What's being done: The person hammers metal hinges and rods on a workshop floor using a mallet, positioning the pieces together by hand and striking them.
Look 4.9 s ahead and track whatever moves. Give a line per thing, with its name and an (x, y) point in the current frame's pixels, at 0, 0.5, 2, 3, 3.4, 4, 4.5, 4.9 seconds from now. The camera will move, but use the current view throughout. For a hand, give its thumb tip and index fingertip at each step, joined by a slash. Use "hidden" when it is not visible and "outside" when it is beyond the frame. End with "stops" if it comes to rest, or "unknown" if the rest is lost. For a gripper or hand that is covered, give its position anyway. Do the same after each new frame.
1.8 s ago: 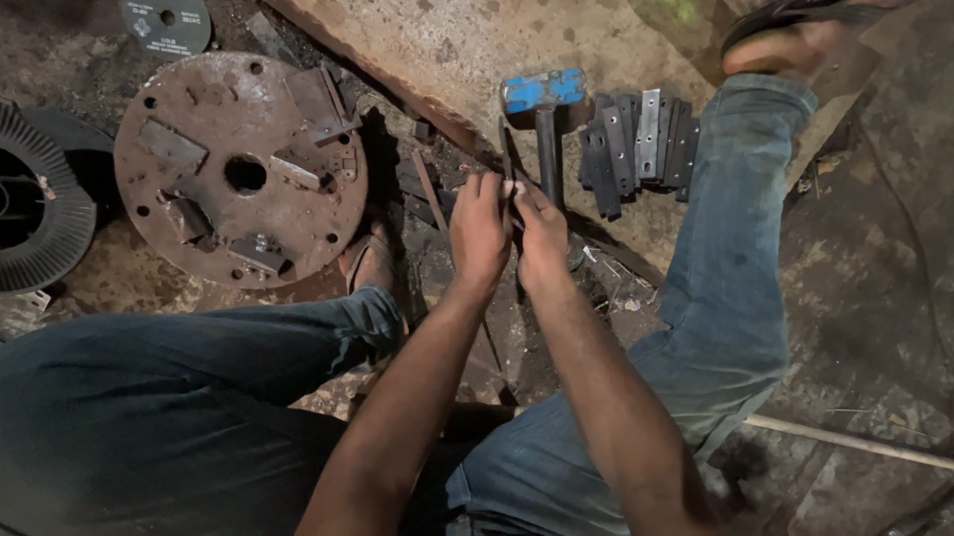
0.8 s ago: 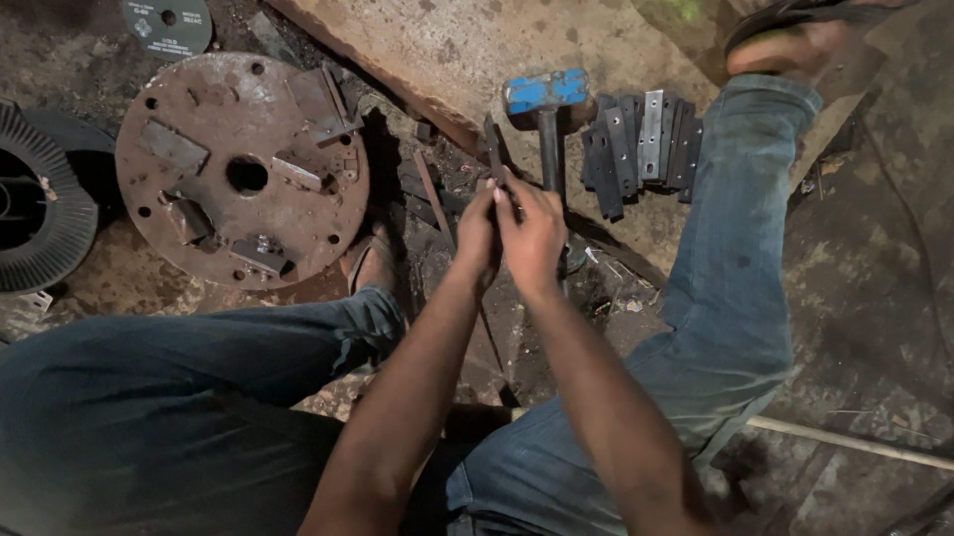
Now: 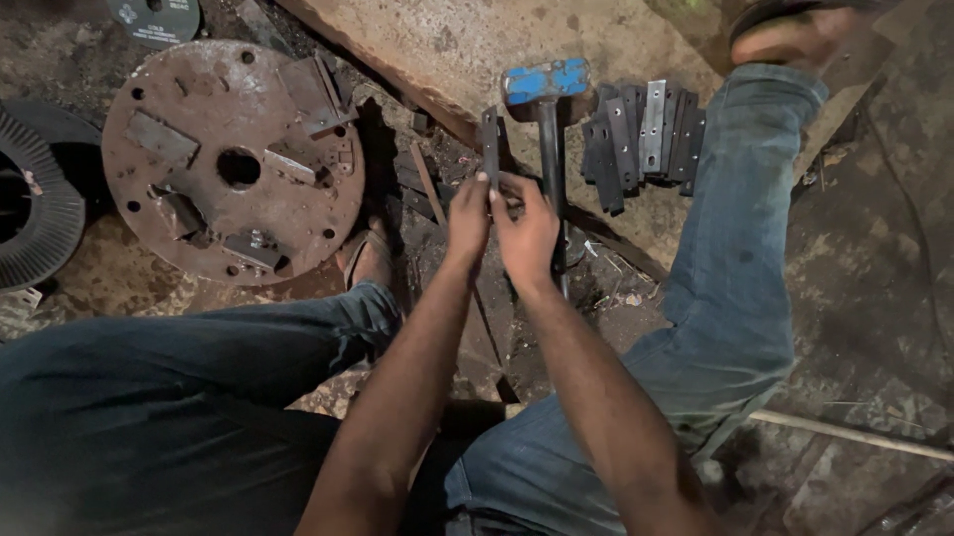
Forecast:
blue-headed hammer: (550, 137) (550, 140) (552, 144) (543, 142) (531, 136) (559, 145) (553, 146) (550, 147)
dark metal hinge strip with holes: (492, 155) (490, 146) (499, 144) (496, 133) (498, 137) (495, 141) (496, 133) (497, 128)
left hand: (479, 177)/(496, 183) (478, 174)/(475, 172) (488, 172)/(498, 182) (482, 161)/(479, 171) (487, 167)/(483, 171) (485, 168)/(498, 185) (486, 149)/(504, 164) (486, 149)/(504, 163)
right hand: (494, 195)/(502, 175) (537, 197)/(568, 183) (536, 185)/(543, 202) (530, 196)/(538, 215) (522, 193)/(534, 205) (544, 187)/(539, 216) (538, 185)/(536, 208) (534, 190)/(535, 207)

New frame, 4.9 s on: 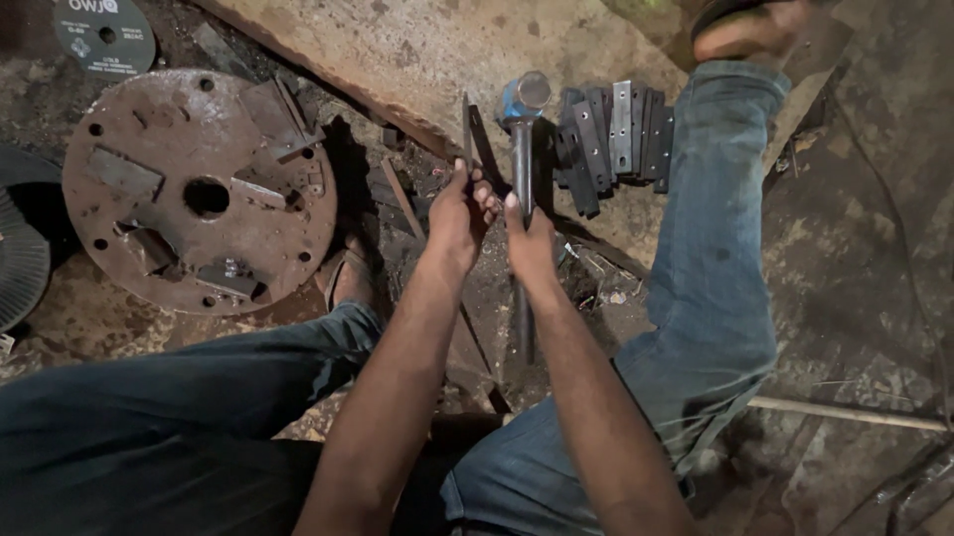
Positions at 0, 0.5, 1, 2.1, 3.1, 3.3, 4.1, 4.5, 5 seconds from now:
blue-headed hammer: (522, 155) (518, 157) (522, 158) (523, 155) (480, 145) (487, 137) (516, 152) stops
dark metal hinge strip with holes: (467, 140) (461, 138) (466, 140) (460, 130) (460, 129) (462, 128) (460, 143) (459, 119) (452, 117)
left hand: (458, 161)/(476, 175) (454, 156)/(476, 169) (452, 156)/(493, 159) (454, 167)/(463, 187) (452, 141)/(452, 148) (451, 152)/(454, 158) (449, 176)/(465, 181) (450, 143)/(467, 157) (437, 149)/(447, 164)
right hand: (509, 198)/(512, 214) (509, 206)/(510, 214) (509, 206)/(509, 219) (509, 199)/(510, 225) (475, 192)/(493, 210) (481, 190)/(496, 204) (508, 195)/(505, 226) (506, 200)/(506, 204) (501, 194)/(506, 217)

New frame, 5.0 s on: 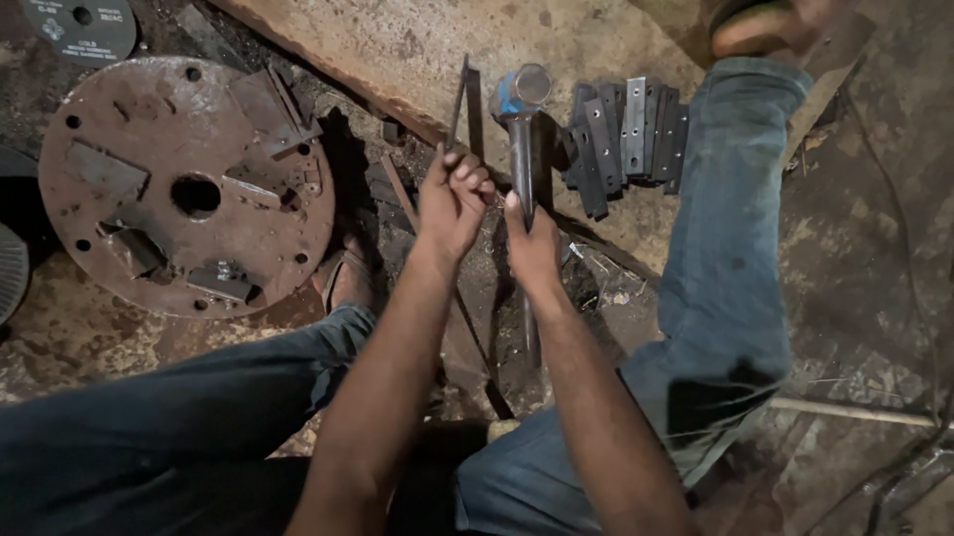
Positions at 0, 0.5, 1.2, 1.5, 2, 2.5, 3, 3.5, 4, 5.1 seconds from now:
blue-headed hammer: (520, 149) (496, 126) (458, 115) (459, 131) (546, 162) (555, 199) (606, 217) (593, 186) (733, 220) (730, 308)
dark metal hinge strip with holes: (456, 110) (452, 104) (484, 126) (484, 138) (476, 130) (440, 112) (431, 97) (432, 26) hidden outside
dark metal hinge strip with holes: (589, 174) (589, 174) (589, 174) (589, 174) (589, 174) (589, 174) (589, 174) (589, 174) (589, 174) (580, 145)
long rusty flat metal bar: (416, 229) (416, 229) (416, 229) (416, 229) (416, 229) (416, 229) (416, 229) (416, 229) (416, 229) (489, 282)
left hand: (439, 145)/(451, 161) (426, 149)/(460, 166) (477, 160)/(469, 158) (476, 168)/(468, 170) (464, 169)/(459, 169) (436, 149)/(459, 159) (423, 127)/(440, 136) (423, 66)/(412, 56) (402, 139)/(381, 134) (446, 235)/(424, 221)
right hand: (508, 195)/(511, 217) (508, 195)/(509, 225) (513, 202)/(520, 219) (503, 191)/(520, 205) (528, 191)/(537, 201) (513, 204)/(540, 202) (514, 203)/(546, 192) (513, 207)/(536, 201) (531, 190)/(562, 180) (571, 168)/(596, 146)

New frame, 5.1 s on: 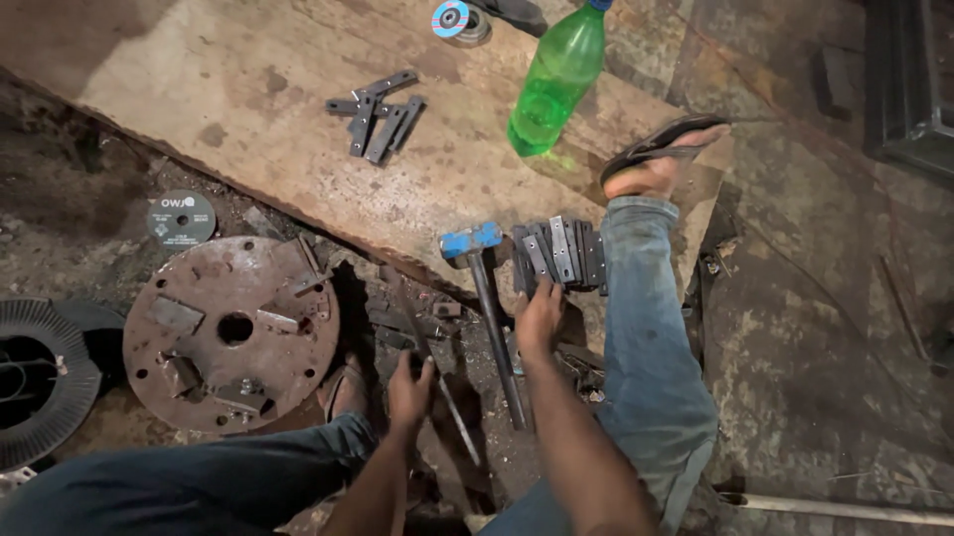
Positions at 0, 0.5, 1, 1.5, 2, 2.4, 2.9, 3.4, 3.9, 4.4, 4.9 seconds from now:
dark metal hinge strip with holes: (526, 278) (510, 296) (498, 313) (488, 318) (487, 318) (498, 311) (504, 305) (506, 304) (502, 310) stops
long rusty flat metal bar: (431, 365) (413, 337) (453, 337) (453, 336) (453, 332) (466, 321) (478, 318) (478, 319) (476, 321) (467, 321) (463, 321)
left hand: (430, 359)/(415, 351) (416, 313)/(410, 300) (466, 291)/(470, 273) (457, 285)/(471, 269) (458, 285)/(468, 270) (472, 291)/(479, 279) (480, 298)/(488, 285) (480, 299)/(489, 285) (477, 296)/(484, 284) stops
right hand: (523, 296)/(538, 277) (514, 299)/(518, 288) (506, 308)/(503, 297) (491, 315)/(494, 302) (488, 315)/(488, 304) (502, 308)/(499, 294) (509, 302)/(508, 287) (510, 303)/(508, 291) (503, 306)/(499, 293) stops

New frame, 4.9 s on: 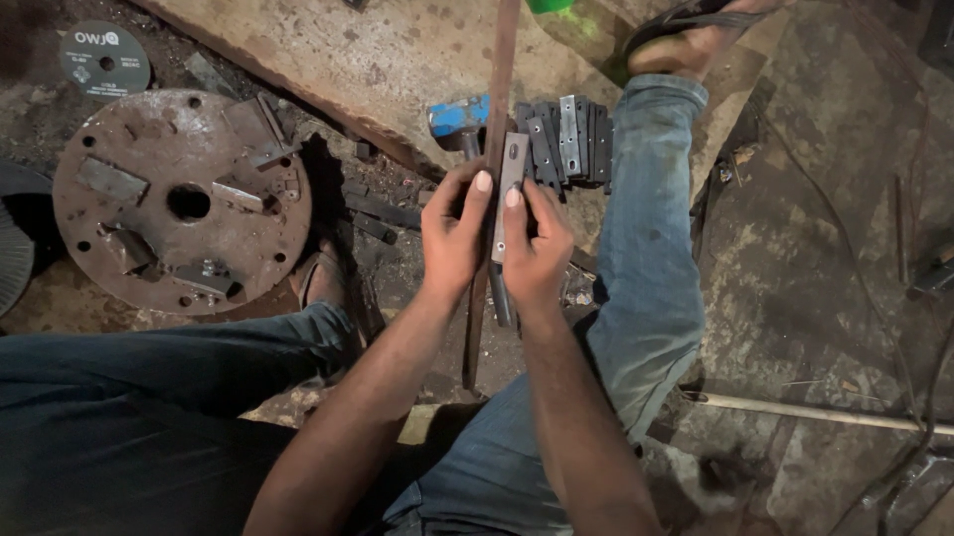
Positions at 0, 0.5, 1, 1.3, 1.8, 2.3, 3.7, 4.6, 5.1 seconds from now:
left hand: (484, 183)/(488, 165) (478, 184)/(481, 166) (478, 184)/(482, 165) (478, 184)/(483, 163) (473, 179)/(479, 161) (465, 173)/(476, 162) (483, 180)/(490, 162) stops
right hand: (513, 197)/(514, 180) (500, 205)/(507, 184) (494, 204)/(504, 178) (495, 204)/(506, 180) (504, 202)/(505, 184) (528, 192)/(514, 191) stops

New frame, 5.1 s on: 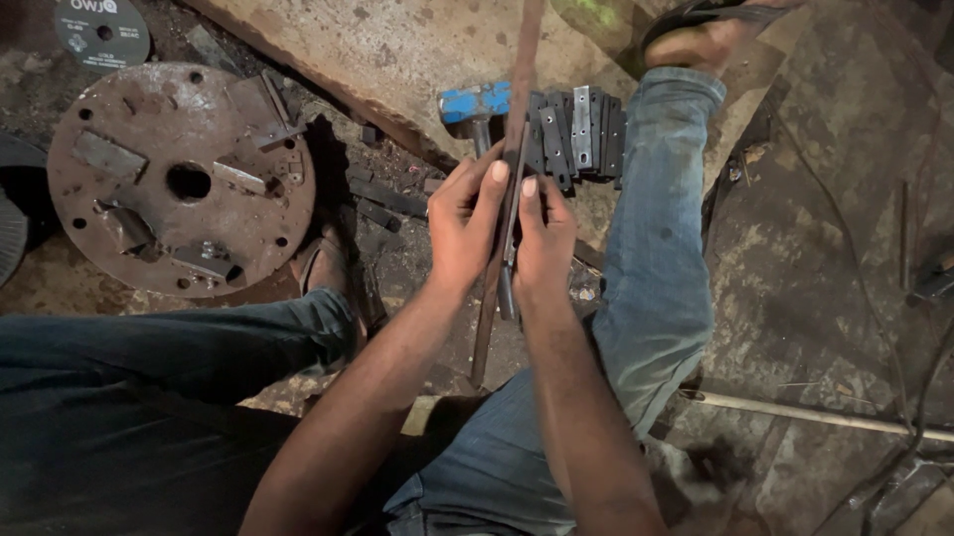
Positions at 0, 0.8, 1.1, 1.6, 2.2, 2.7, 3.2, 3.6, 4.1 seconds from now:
dark metal hinge strip with holes: (516, 195) (519, 195) (519, 196) (521, 195) (522, 195) (522, 197) (519, 195) (495, 196) (469, 200)
long rusty flat metal bar: (508, 179) (510, 177) (510, 177) (513, 178) (512, 179) (512, 179) (476, 182) (417, 267) (412, 266)
left hand: (501, 168)/(502, 142) (504, 172)/(502, 144) (503, 173)/(501, 145) (506, 174)/(505, 146) (507, 174)/(505, 148) (508, 174)/(505, 148) (471, 180)/(464, 163) (419, 257)/(405, 258) (410, 257)/(397, 256)
right hand: (532, 184)/(514, 180) (535, 189)/(518, 177) (535, 189)/(517, 179) (538, 188)/(521, 175) (538, 188)/(520, 177) (537, 186)/(521, 177) (538, 188)/(531, 174) (505, 190)/(509, 183) (476, 196)/(486, 185)

